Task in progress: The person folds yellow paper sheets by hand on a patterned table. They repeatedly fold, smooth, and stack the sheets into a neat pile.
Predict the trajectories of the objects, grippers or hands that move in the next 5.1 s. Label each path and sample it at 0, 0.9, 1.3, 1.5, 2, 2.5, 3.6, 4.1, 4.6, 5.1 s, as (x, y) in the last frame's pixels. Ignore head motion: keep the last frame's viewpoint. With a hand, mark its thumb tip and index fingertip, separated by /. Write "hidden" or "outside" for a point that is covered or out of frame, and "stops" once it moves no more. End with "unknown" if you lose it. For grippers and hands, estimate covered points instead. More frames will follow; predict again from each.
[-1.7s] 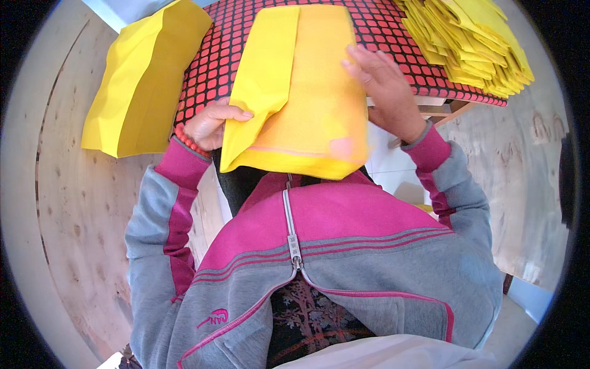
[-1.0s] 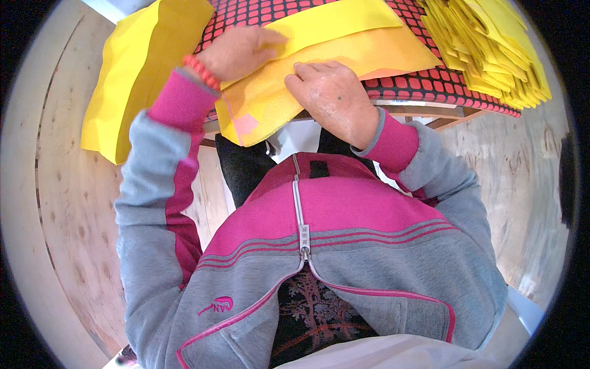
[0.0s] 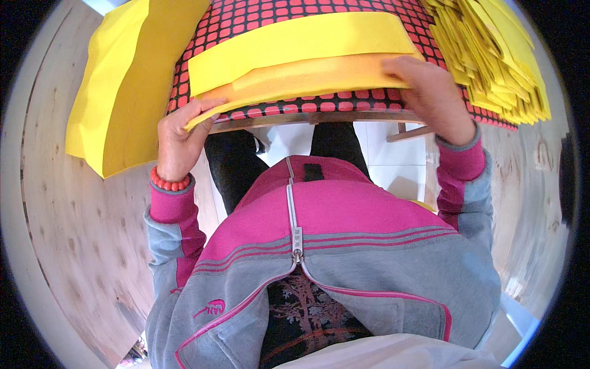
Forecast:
folded yellow paper with a pink stripe: (304, 57) (300, 48) (297, 46) (293, 50) (303, 46) (310, 47) (320, 45) (312, 45) (292, 55) (295, 52)
left hand: (213, 116)/(221, 103) (199, 84)/(195, 75) (196, 81)/(184, 61) (197, 79)/(180, 59) (280, 73)/(269, 31) (333, 72)/(319, 33) (322, 66)/(320, 37) (328, 69)/(326, 38) (298, 91)/(289, 69) (272, 89)/(258, 68)
right hand: (407, 88)/(390, 67) (404, 38)/(404, 35) (403, 34)/(405, 31) (402, 33)/(404, 19) (400, 35)/(401, 17) (397, 35)/(401, 18) (373, 76)/(387, 65) (376, 47)/(384, 31) (348, 45)/(350, 16) (342, 56)/(349, 19)

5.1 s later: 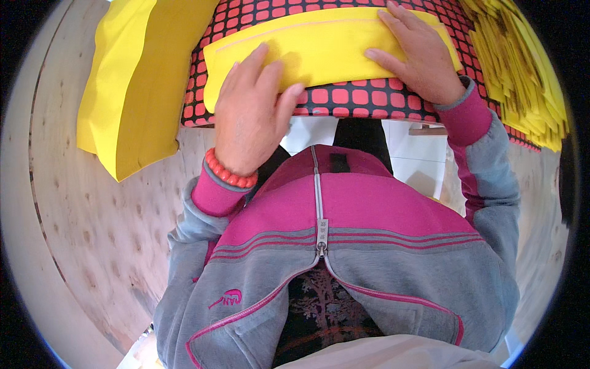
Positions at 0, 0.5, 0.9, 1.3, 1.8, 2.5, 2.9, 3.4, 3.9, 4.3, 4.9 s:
folded yellow paper with a pink stripe: (327, 48) (334, 44) (339, 43) (340, 42) (327, 44) (324, 46) (335, 45) (329, 41) (336, 96) (356, 114) outside
left hand: (300, 89)/(285, 64) (353, 52)/(347, 17) (357, 52)/(339, 14) (344, 55)/(327, 16) (253, 64)/(228, 36) (253, 66)/(234, 38) (293, 60)/(274, 25) (289, 133)/(300, 116) (326, 106)/(349, 97) (322, 102)/(342, 81) outside
right hand: (377, 55)/(387, 15) (396, 70)/(411, 37) (416, 88)/(433, 71) (335, 38)/(334, 23) (414, 32)/(416, 10) (419, 23)/(415, 5) (366, 34)/(360, 11) (404, 9)/outside (411, 107)/(421, 115) (328, 23)/(304, 43) unknown

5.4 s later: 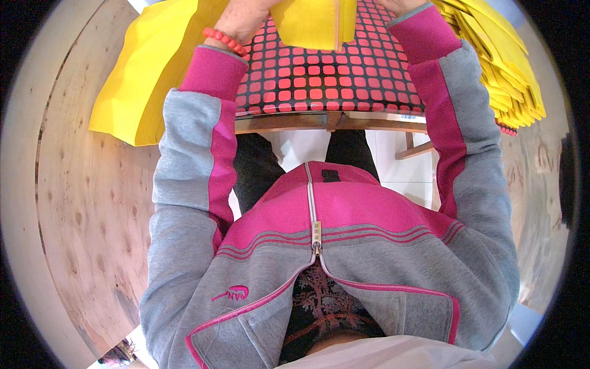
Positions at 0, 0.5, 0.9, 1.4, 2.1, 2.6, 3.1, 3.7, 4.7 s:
folded yellow paper with a pink stripe: (315, 11) (317, 25) (309, 42) (310, 41) (310, 46) (311, 49) (310, 63) (311, 60) (319, 35)
left hand: outside (303, 37)/(312, 37) (279, 75)/(268, 64) (324, 87)/(314, 51) (330, 111)/(321, 65) (327, 105)/(323, 65) (322, 67)/(328, 44) (284, 133)/(275, 92) (292, 97)/(297, 81)
right hand: outside outside/(320, 4) (352, 25)/(347, 35) (300, 31)/(286, 19) (296, 28)/(282, 17) outside (294, 10)/(288, 2) (300, 1)/outside (327, 135)/(316, 125)

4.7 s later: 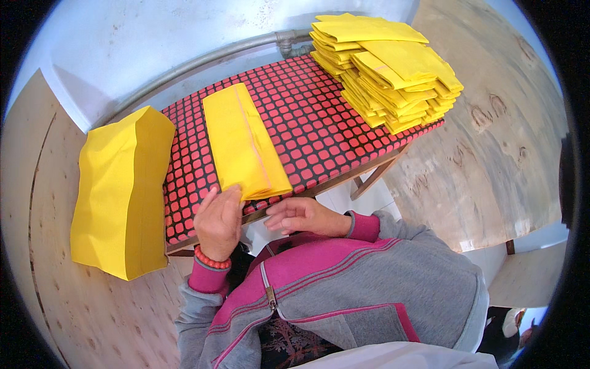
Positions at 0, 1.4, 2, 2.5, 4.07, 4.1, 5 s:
folded yellow paper with a pink stripe: (243, 138) (348, 186) (379, 189) (409, 50) hidden hidden hidden
left hand: (240, 202)/(239, 188) (272, 188)/(298, 189) (283, 197)/(288, 184) (375, 50)/(367, 42) (270, 140)/(282, 146) (248, 155)/(261, 160) (200, 266)/(208, 265)
right hand: (280, 222)/(268, 214) (416, 211)/(405, 191) (441, 203)/(433, 177) (469, 63)/(463, 59) (424, 134)/(415, 128) (389, 172)/(384, 170) (253, 181)/(251, 170)

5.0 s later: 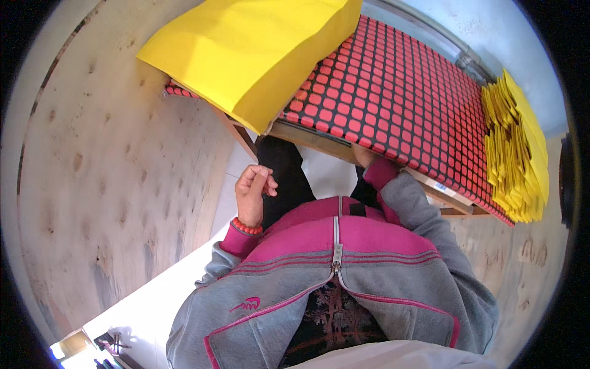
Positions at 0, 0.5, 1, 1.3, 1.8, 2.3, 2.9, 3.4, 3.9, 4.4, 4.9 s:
thin yellow paper sheets: (244, 46) (244, 46) (244, 46) (244, 46) (220, 51) (214, 49) (213, 48) (210, 52) (204, 53) (204, 53) (199, 56)
left hand: (263, 169)/(270, 173) (242, 163)/(248, 166) (176, 129)/(184, 122) (187, 71)/(208, 62) (187, 76)/(204, 63) (185, 99)/(203, 87) (202, 95)/(203, 87) (194, 95)/(188, 87) (200, 104)/(200, 98) (183, 92)/(178, 87) (197, 102)/(196, 95)
right hand: (355, 132)/(359, 122) (350, 138)/(358, 129) (340, 185)/(344, 181) (306, 172)/(297, 155) (245, 107)/(227, 90) (236, 89)/(228, 85) (236, 91)/(236, 77) (235, 95)/(232, 84) (226, 99)/(233, 81) (228, 92)/(225, 82) (224, 94)/(227, 78)

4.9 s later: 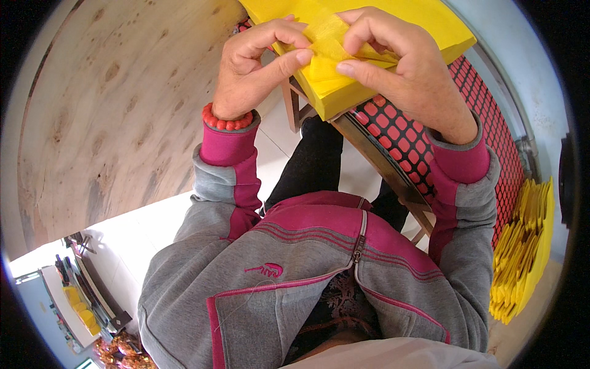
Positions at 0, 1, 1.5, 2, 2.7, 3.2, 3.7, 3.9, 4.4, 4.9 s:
left hand: (305, 57)/(307, 49) (295, 47)/(311, 44) (305, 53)/(304, 47) (301, 45)/(300, 36) (301, 47)/(301, 41) (303, 48)/(302, 41) (302, 49)/(301, 41) (303, 49)/(303, 41) (303, 47)/(302, 41) (298, 39)/(296, 33)

